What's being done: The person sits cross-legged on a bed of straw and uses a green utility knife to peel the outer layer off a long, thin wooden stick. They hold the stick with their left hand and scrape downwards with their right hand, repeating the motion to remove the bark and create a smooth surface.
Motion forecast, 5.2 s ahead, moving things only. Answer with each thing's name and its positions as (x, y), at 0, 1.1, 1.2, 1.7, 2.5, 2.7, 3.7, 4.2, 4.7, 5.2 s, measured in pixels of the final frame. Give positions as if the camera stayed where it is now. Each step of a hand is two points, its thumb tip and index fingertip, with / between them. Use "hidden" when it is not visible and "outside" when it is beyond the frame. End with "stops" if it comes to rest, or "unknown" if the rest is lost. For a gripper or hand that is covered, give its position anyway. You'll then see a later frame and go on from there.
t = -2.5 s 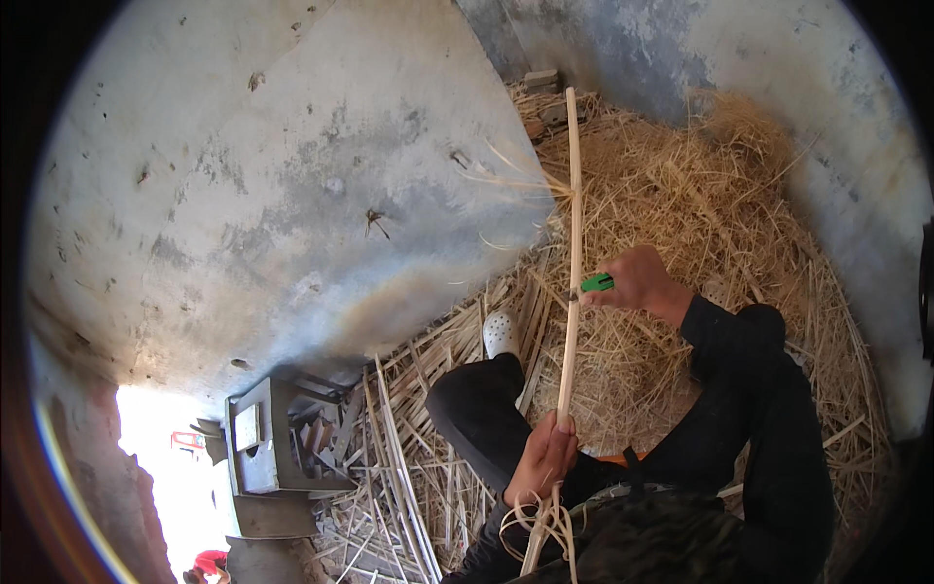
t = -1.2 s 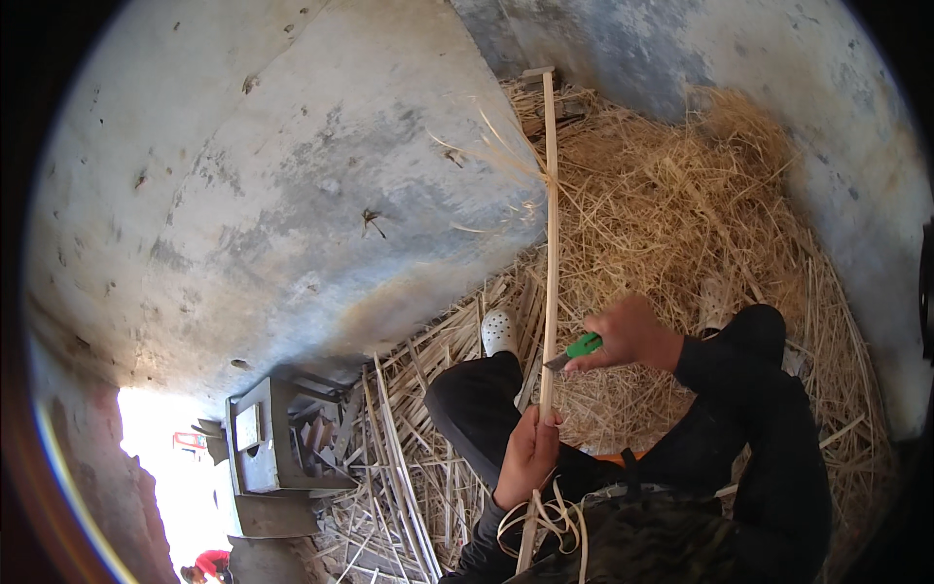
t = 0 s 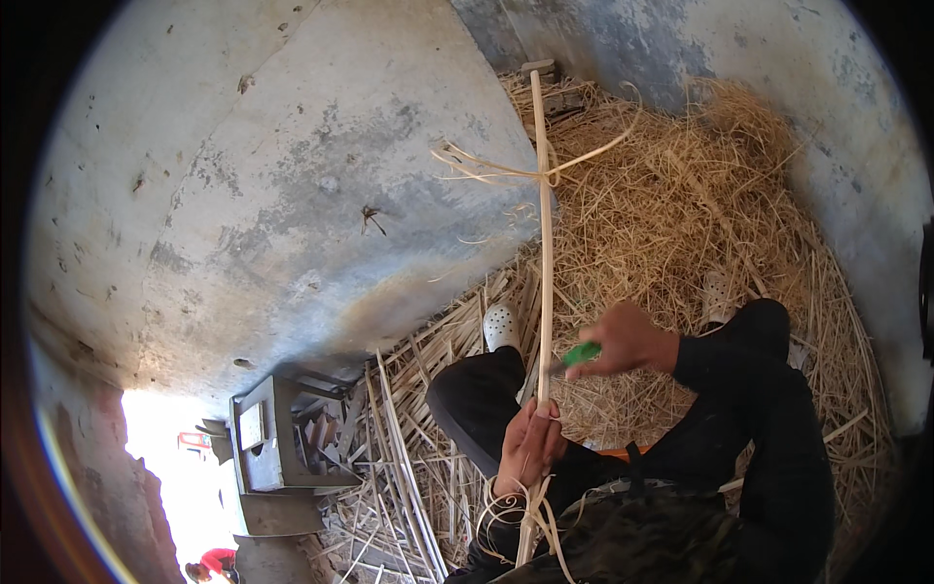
green utility knife: (579, 355) (571, 371) (570, 367) (571, 331) (587, 282) (564, 368) (565, 364) (598, 254) (622, 209) (576, 348)
long thin wooden stick: (546, 318) (544, 324) (544, 325) (550, 326) (563, 339) (546, 329) (545, 326) (565, 331) (586, 336) (543, 309)
left hand: (542, 406)/(557, 417) (545, 409)/(555, 410) (547, 411)/(557, 411) (551, 419)/(556, 402) (555, 430)/(546, 410) (547, 424)/(544, 404) (540, 424)/(549, 403) unknown
right hand: (570, 365)/(607, 343) (563, 398)/(603, 363) (563, 383)/(604, 352) (560, 368)/(607, 344) (567, 326)/(615, 321) (555, 373)/(606, 357) (556, 372)/(600, 348) (580, 276)/(625, 278) (600, 222)/(641, 237) (564, 371)/(605, 346)

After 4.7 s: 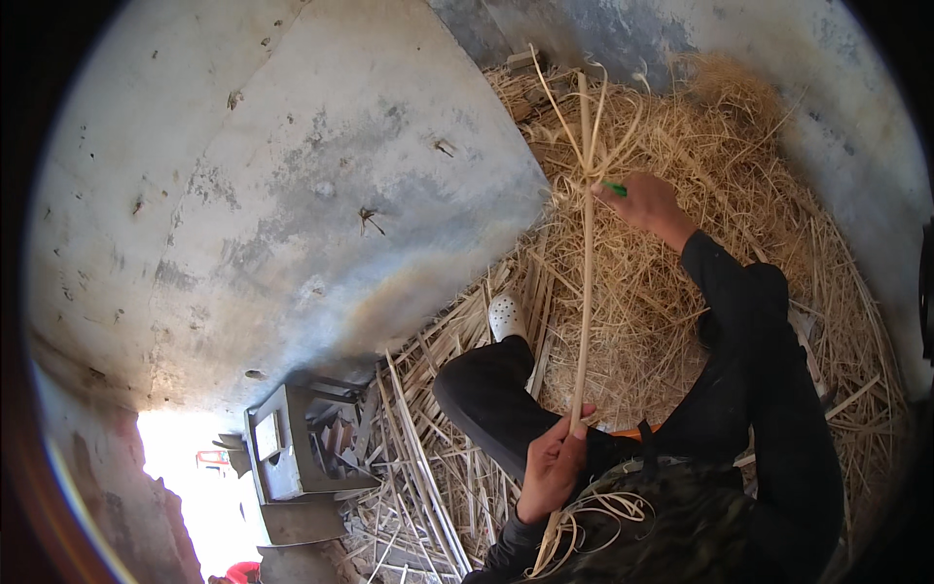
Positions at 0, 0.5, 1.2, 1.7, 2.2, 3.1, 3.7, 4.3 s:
green utility knife: (613, 187) (578, 327) (584, 258) (598, 215) (582, 331) (589, 229) (579, 333) (588, 264)
long thin wooden stick: (587, 314) (542, 290) (560, 302) (574, 306) (548, 300) (563, 306) (553, 302) (562, 309)
left hand: (578, 422)/(587, 400) (540, 398)/(561, 379) (553, 409)/(574, 390) (567, 416)/(590, 399) (546, 403)/(563, 383) (564, 413)/(575, 392) (554, 407)/(558, 386) (564, 414)/(565, 392)
right hand: (592, 201)/(635, 213) (568, 350)/(608, 323) (568, 290)/(613, 281) (585, 220)/(631, 224) (573, 344)/(617, 320) (577, 243)/(622, 246) (569, 343)/(616, 321) (570, 295)/(620, 290)

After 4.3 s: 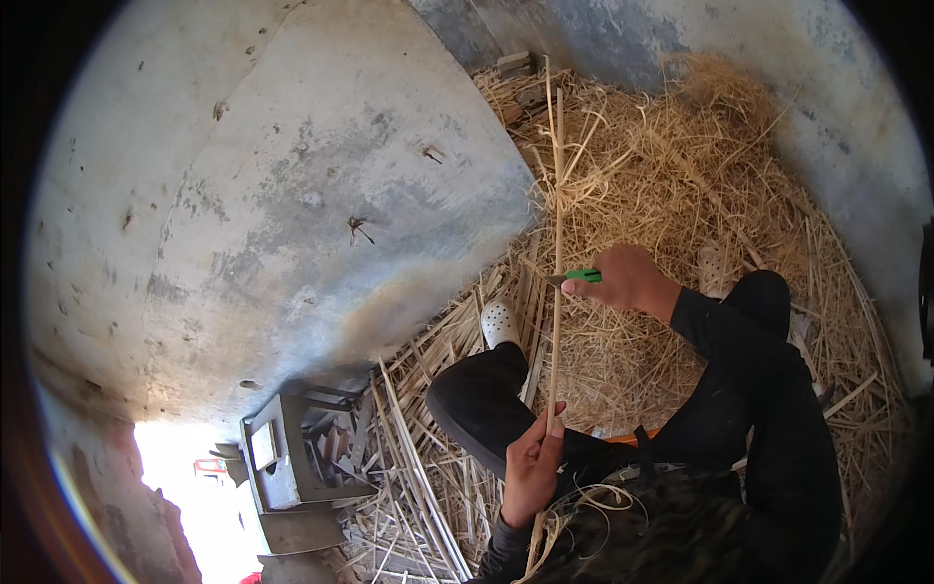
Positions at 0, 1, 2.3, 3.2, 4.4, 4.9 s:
green utility knife: (582, 274) (580, 320) (589, 316) (617, 204) (572, 324) (575, 347)
long thin wooden stick: (556, 321) (542, 321) (549, 320) (582, 320) (541, 308) (539, 311)
left hand: (558, 429)/(559, 405) (536, 428)/(560, 411) (540, 433)/(556, 404) (562, 444)/(580, 418) (543, 418)/(546, 394) (542, 428)/(541, 404)
right hand: (563, 307)/(615, 300) (566, 340)/(612, 323) (576, 329)/(618, 320) (598, 210)/(639, 228) (564, 354)/(607, 318) (564, 373)/(609, 343)

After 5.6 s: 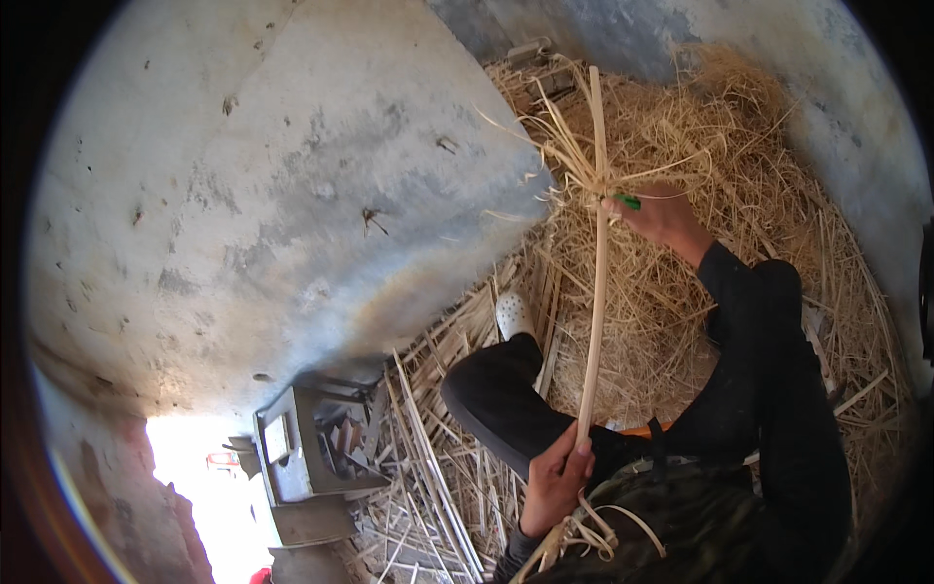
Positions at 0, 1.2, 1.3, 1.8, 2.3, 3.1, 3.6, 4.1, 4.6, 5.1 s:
green utility knife: (626, 200) (585, 327) (584, 319) (601, 259) (608, 258) (594, 332) (605, 268) (638, 229) (594, 315) (596, 337)
long thin wooden stick: (598, 314) (557, 310) (556, 308) (576, 317) (584, 320) (564, 317) (576, 321) (597, 328) (564, 317) (570, 319)
left hand: (581, 440)/(580, 415) (563, 426)/(548, 399) (567, 425)/(553, 399) (572, 435)/(562, 413) (579, 435)/(569, 413) (560, 431)/(559, 400) (570, 434)/(561, 405) (583, 442)/(581, 415) (556, 430)/(567, 403) (565, 437)/(572, 408)
right hand: (599, 229)/(645, 241) (576, 356)/(622, 325) (574, 325)/(622, 306) (581, 293)/(632, 291) (592, 271)/(640, 273) (582, 349)/(628, 327) (586, 303)/(635, 299) (616, 241)/(653, 255) (580, 338)/(628, 328) (584, 348)/(631, 331)

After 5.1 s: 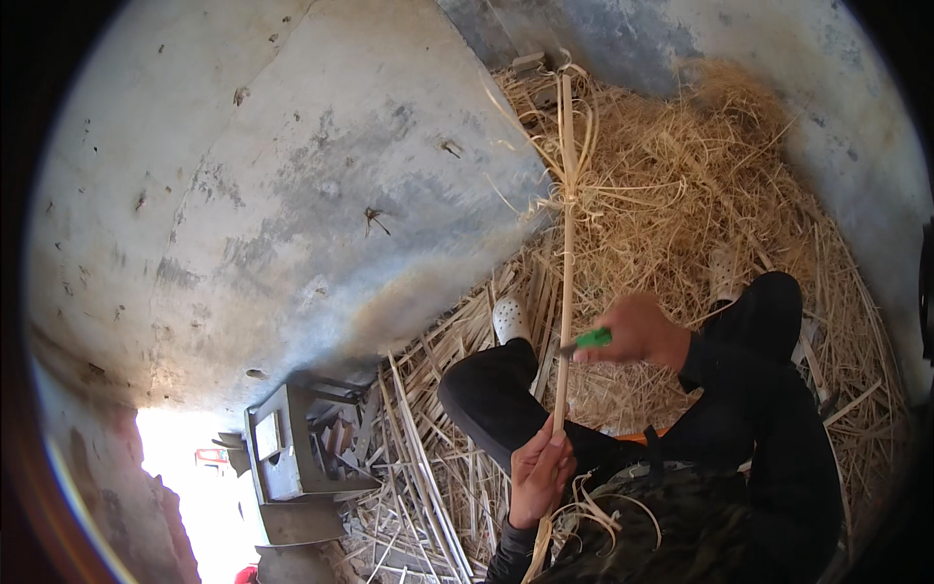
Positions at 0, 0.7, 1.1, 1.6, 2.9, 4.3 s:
green utility knife: (591, 339) (627, 206) (587, 339) (581, 366) (587, 286) (582, 335)
long thin wooden stick: (566, 320) (590, 320) (565, 314) (556, 316) (560, 309) (561, 310)
left hand: (561, 435)/(567, 407) (573, 437)/(579, 411) (555, 428)/(563, 399) (546, 429)/(556, 399) (556, 420)/(549, 396) (550, 427)/(562, 398)
right hand: (580, 348)/(625, 333) (605, 217)/(652, 235) (577, 366)/(629, 341) (567, 395)/(618, 368) (571, 313)/(623, 299) (570, 364)/(619, 333)

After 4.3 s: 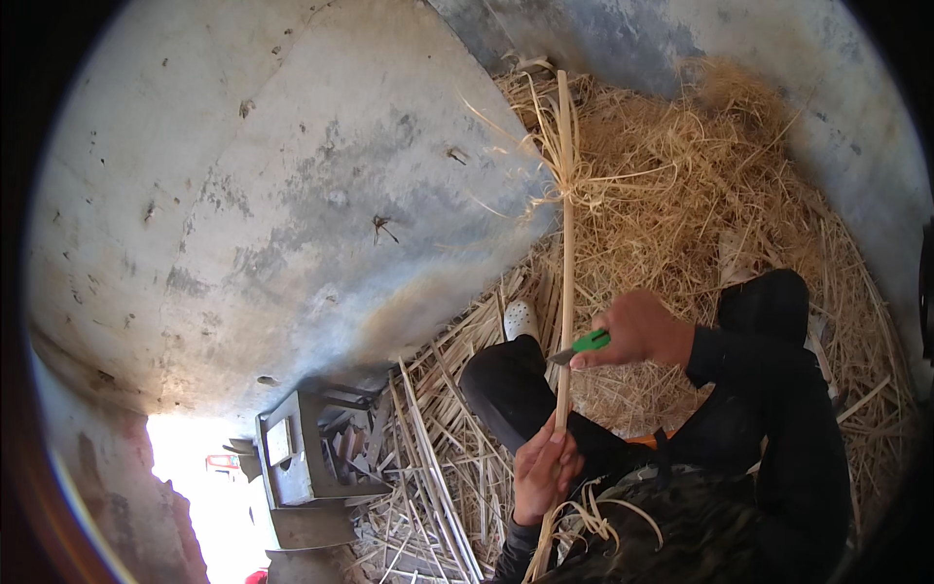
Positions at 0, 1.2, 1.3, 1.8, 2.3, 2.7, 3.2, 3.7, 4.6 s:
green utility knife: (588, 342) (592, 276) (585, 336) (596, 295) (603, 257) (590, 289) (618, 230) (590, 335) (596, 266)
long thin wooden stick: (566, 317) (560, 321) (556, 316) (569, 319) (573, 318) (566, 318) (589, 329) (562, 320) (565, 319)
left hand: (557, 432)/(569, 404) (555, 437)/(566, 409) (552, 432)/(562, 405) (562, 435)/(567, 406) (565, 433)/(567, 405) (565, 430)/(568, 402) (578, 449)/(583, 421) (555, 432)/(567, 404) (558, 436)/(575, 418)
right hand: (577, 370)/(625, 339) (575, 299)/(629, 292) (575, 353)/(622, 332) (582, 312)/(631, 303) (587, 274)/(634, 279) (575, 313)/(621, 297) (604, 245)/(643, 243) (578, 363)/(622, 338) (580, 291)/(628, 286)

